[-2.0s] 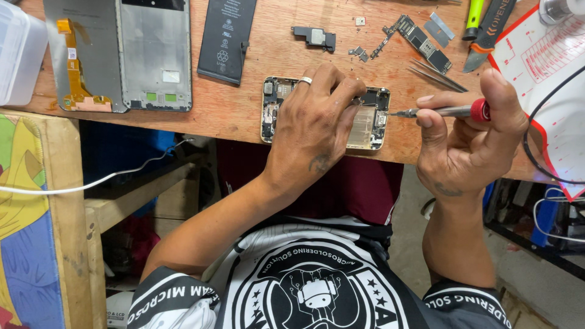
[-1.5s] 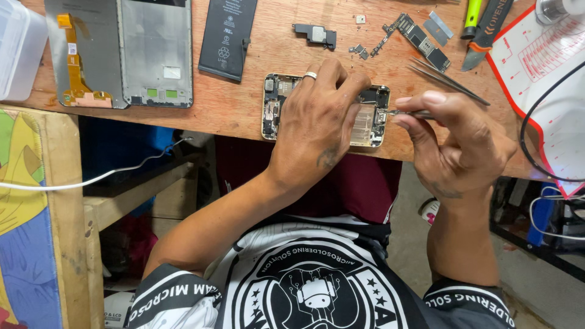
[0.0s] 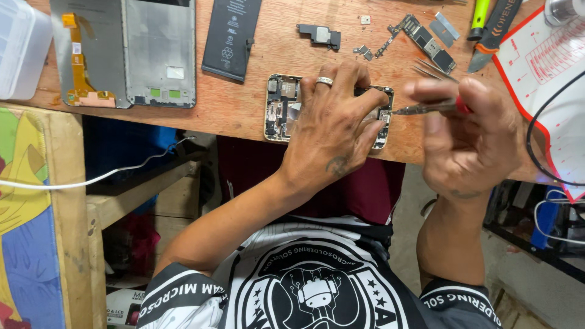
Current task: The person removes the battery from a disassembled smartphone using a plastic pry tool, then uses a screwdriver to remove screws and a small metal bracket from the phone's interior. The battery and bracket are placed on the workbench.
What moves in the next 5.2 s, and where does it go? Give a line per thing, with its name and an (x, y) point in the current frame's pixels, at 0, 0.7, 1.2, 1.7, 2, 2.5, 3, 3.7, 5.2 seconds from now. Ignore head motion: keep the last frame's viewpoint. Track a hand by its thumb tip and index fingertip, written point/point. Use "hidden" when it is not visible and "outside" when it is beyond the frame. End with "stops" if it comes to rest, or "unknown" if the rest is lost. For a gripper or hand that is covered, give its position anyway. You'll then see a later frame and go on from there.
precision screwdriver with red cap: (433, 108) (437, 101) (432, 102) (438, 105) (455, 103) (470, 68) (440, 122) (427, 126) (436, 127)
left hand: (379, 129)/(380, 104) (380, 129)/(382, 106) (379, 129)/(382, 105) (378, 126)/(380, 107) (387, 115)/(385, 103) (375, 43)/(389, 34) (380, 156)/(385, 100) (382, 157)/(382, 106) (383, 152)/(386, 103)
right hand: (420, 112)/(467, 84) (423, 110)/(476, 80) (419, 109)/(470, 83) (426, 113)/(483, 86) (443, 109)/(515, 87) (457, 76)/(543, 51) (427, 125)/(485, 105) (406, 129)/(461, 113) (406, 132)/(467, 107)

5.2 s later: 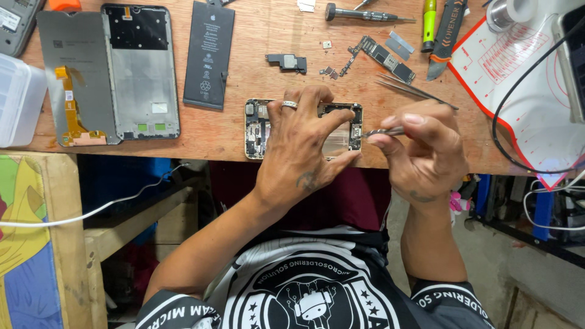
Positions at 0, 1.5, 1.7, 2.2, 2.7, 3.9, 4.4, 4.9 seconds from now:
precision screwdriver with red cap: (391, 131) (419, 120) (419, 120) (419, 116) (412, 116) (419, 110) (401, 107) (393, 107)
left hand: (354, 159)/(350, 115) (360, 133)/(352, 118) (358, 134)/(353, 117) (358, 133)/(362, 116) (355, 119)/(357, 119) (335, 70)/(350, 46) (364, 161)/(357, 95) (359, 158)/(355, 85)
right hand: (368, 138)/(411, 111) (400, 124)/(459, 101) (400, 124)/(459, 101) (403, 118)/(463, 95) (397, 119)/(453, 95) (405, 114)/(465, 92) (385, 113)/(437, 91) (381, 123)/(418, 89)

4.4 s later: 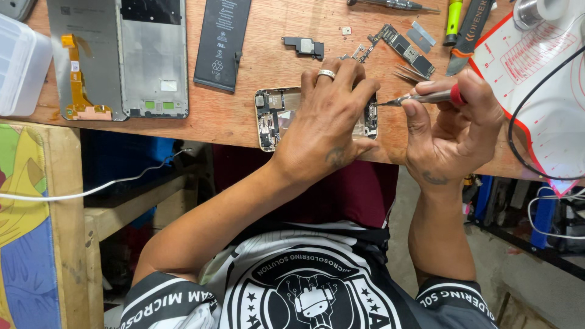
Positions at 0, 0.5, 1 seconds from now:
right hand: (404, 103)/(463, 82) (401, 112)/(448, 76) (413, 103)/(449, 73)

